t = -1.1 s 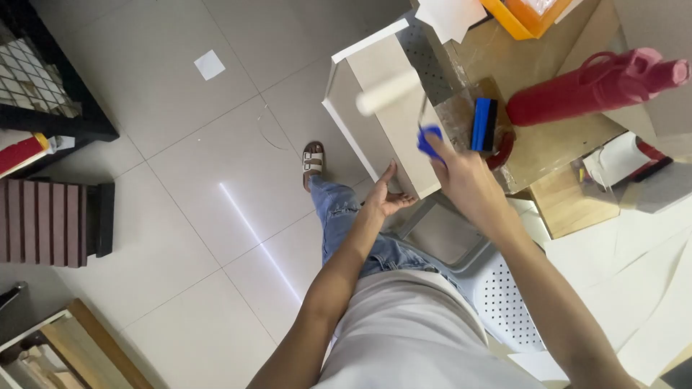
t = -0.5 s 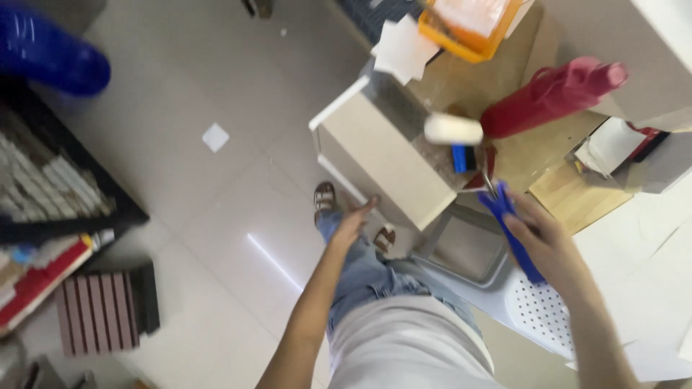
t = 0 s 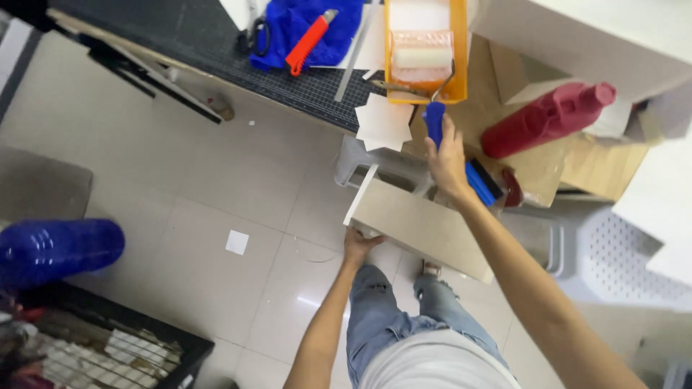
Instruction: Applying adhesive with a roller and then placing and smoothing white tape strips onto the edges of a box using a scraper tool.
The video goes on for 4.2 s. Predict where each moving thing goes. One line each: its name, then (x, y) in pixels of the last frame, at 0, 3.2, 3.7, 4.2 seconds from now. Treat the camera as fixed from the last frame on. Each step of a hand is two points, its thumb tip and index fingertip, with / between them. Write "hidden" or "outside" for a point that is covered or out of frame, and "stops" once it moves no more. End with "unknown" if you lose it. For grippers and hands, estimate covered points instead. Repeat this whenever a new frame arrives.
shallow beige box: (417, 225) (463, 251) stops
left hand: (393, 236)/(361, 211) (473, 233)/(470, 224) unknown
right hand: (428, 139)/(446, 114) (684, 270)/outside outside/(668, 312) outside

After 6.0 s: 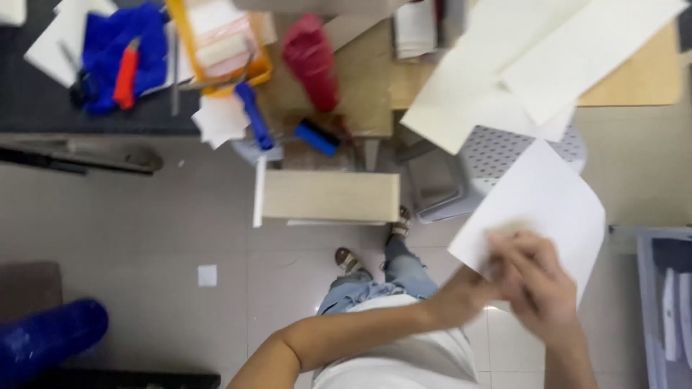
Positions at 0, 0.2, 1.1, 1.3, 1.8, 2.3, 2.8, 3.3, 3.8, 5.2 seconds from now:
long white strip: (535, 214) (393, 223) (216, 244) (224, 285) (216, 244) (222, 279) (210, 351) (204, 358) (214, 345) (488, 278)
left hand: (513, 276)/(525, 258) (352, 227)/(369, 238) (84, 233)/(112, 229) (101, 271)/(108, 252) outside (30, 224)/(7, 198) (142, 262)/(149, 231) (158, 292)/(149, 227) (155, 266)/(82, 218) (360, 302)/(367, 311)
right hand: (502, 273)/(508, 247) (453, 254)/(452, 222) (428, 263)/(421, 256) (390, 285)/(390, 243) (415, 275)/(413, 264) (450, 289)/(432, 281) (307, 291)/(265, 288) (218, 239)/(285, 257) (219, 221)/(306, 254) (551, 191)/(533, 195)

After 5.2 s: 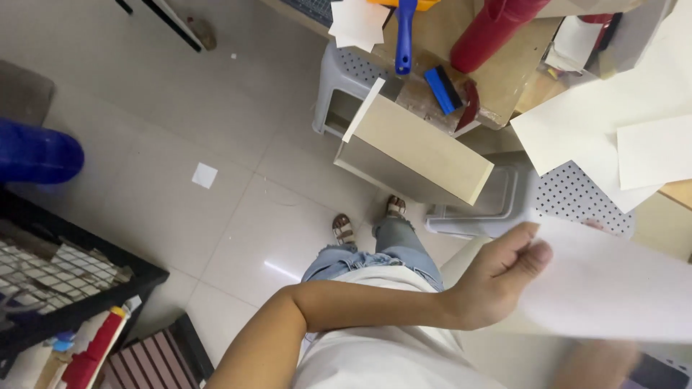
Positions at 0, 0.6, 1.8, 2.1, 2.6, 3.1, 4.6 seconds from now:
long white strip: (605, 286) (460, 159) (422, 140) (420, 139) (420, 140) (417, 135) (413, 125)
left hand: (538, 244)/(527, 257) (379, 143)/(379, 152) (354, 124)/(348, 123) (353, 123)/(349, 122) (351, 125)/(348, 122) (352, 125)/(350, 121) (372, 131)/(370, 128)
right hand: (644, 245)/(621, 242) (537, 177)/(531, 177) (508, 155)/(505, 156) (504, 153)/(501, 155) (503, 152)/(500, 155) (495, 144)/(494, 147) (402, 93)/(407, 89)

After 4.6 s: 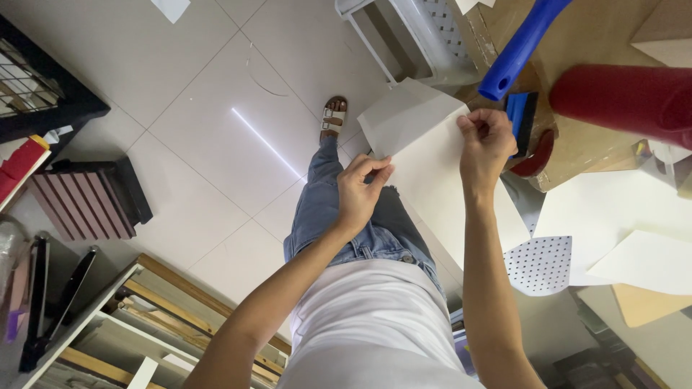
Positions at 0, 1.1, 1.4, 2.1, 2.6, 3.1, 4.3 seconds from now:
long white strip: (443, 182) (436, 183) (457, 195) (467, 204) (468, 208) (481, 220) (461, 194)
blue scraper with black edge: (521, 119) (521, 119) (521, 119) (521, 119) (521, 119) (516, 143) (400, 133)
left hand: (392, 164)/(392, 160) (394, 165)/(391, 163) (395, 164)/(382, 144) (423, 142)/(395, 90) (409, 177)/(399, 131) (502, 137)/(543, 131) (403, 139)/(420, 109)
right hand: (458, 117)/(466, 119) (457, 117)/(466, 120) (458, 119)/(471, 123) (470, 128)/(467, 130) (471, 131)/(473, 131) (471, 133)/(482, 127) (464, 126)/(460, 123)

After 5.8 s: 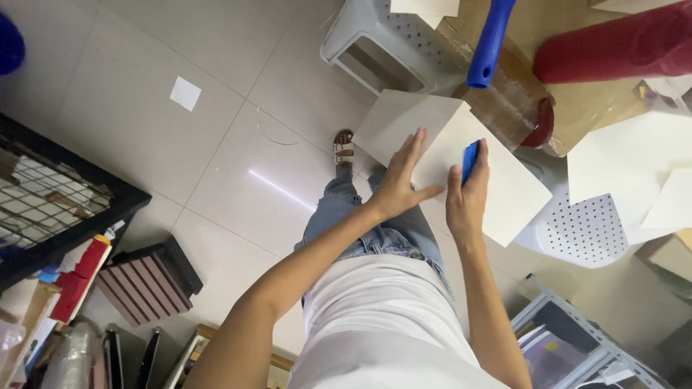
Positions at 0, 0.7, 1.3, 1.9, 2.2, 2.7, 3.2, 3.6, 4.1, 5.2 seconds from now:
long white strip: (476, 175) (498, 188) (502, 176) (515, 176) (535, 180) (515, 188) (506, 189) (509, 188) (526, 181) (505, 184)
blue scraper with black edge: (470, 162) (451, 121) (528, 182) (475, 128) (432, 141) (412, 176) (411, 177) (435, 160) (462, 156) (511, 162)
left hand: (444, 183)/(430, 130) (429, 179)/(407, 122) (449, 148)/(426, 113) (481, 104)/(440, 100) (523, 107)/(466, 97) (492, 135)/(464, 106) (476, 132)/(469, 125) (470, 123)/(466, 130) (492, 136)/(455, 98) (479, 124)/(466, 136)
right hand: (456, 164)/(480, 138) (448, 136)/(451, 119) (510, 177)/(534, 167) (480, 137)/(509, 132) (443, 160)/(466, 156) (420, 178)/(436, 188) (423, 182)/(441, 194) (446, 182)/(464, 178) (459, 165)/(480, 150) (498, 157)/(521, 152)

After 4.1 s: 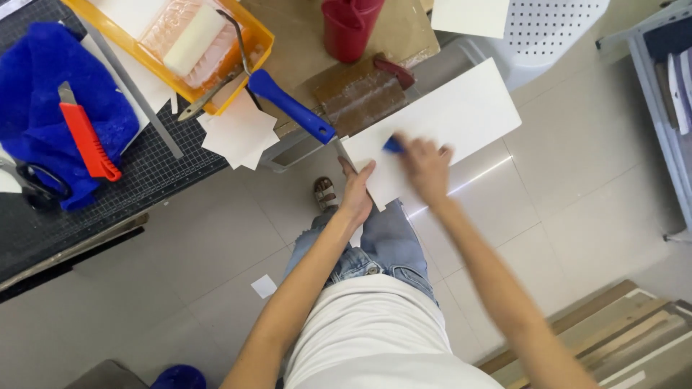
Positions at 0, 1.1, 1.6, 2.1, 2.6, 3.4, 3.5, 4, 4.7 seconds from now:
shallow beige box: (429, 130) (431, 135) (439, 132) (438, 137) (440, 136) (441, 131) (446, 129) (441, 130) (435, 133)
long white strip: (432, 126) (431, 135) (441, 131) (440, 136) (442, 135) (446, 130) (447, 127) (442, 128) (438, 132)
blue scraper with black edge: (395, 145) (424, 107) (399, 143) (373, 183) (353, 151) (406, 116) (364, 168) (408, 160) (413, 154)
left hand: (375, 151)/(337, 151) (363, 149)/(374, 148) (360, 146)/(382, 142) (345, 151)/(365, 143) (336, 156)/(353, 145) (351, 149)/(368, 142) (353, 148)/(370, 144) (351, 147)/(369, 143) (343, 149)/(362, 139)
right hand: (400, 155)/(394, 135) (407, 123)/(412, 102) (386, 169)/(379, 159) (375, 182)/(364, 174) (356, 160)/(345, 151) (420, 129)/(422, 109) (390, 157)/(386, 140) (413, 176)/(411, 163) (402, 168)/(409, 150)

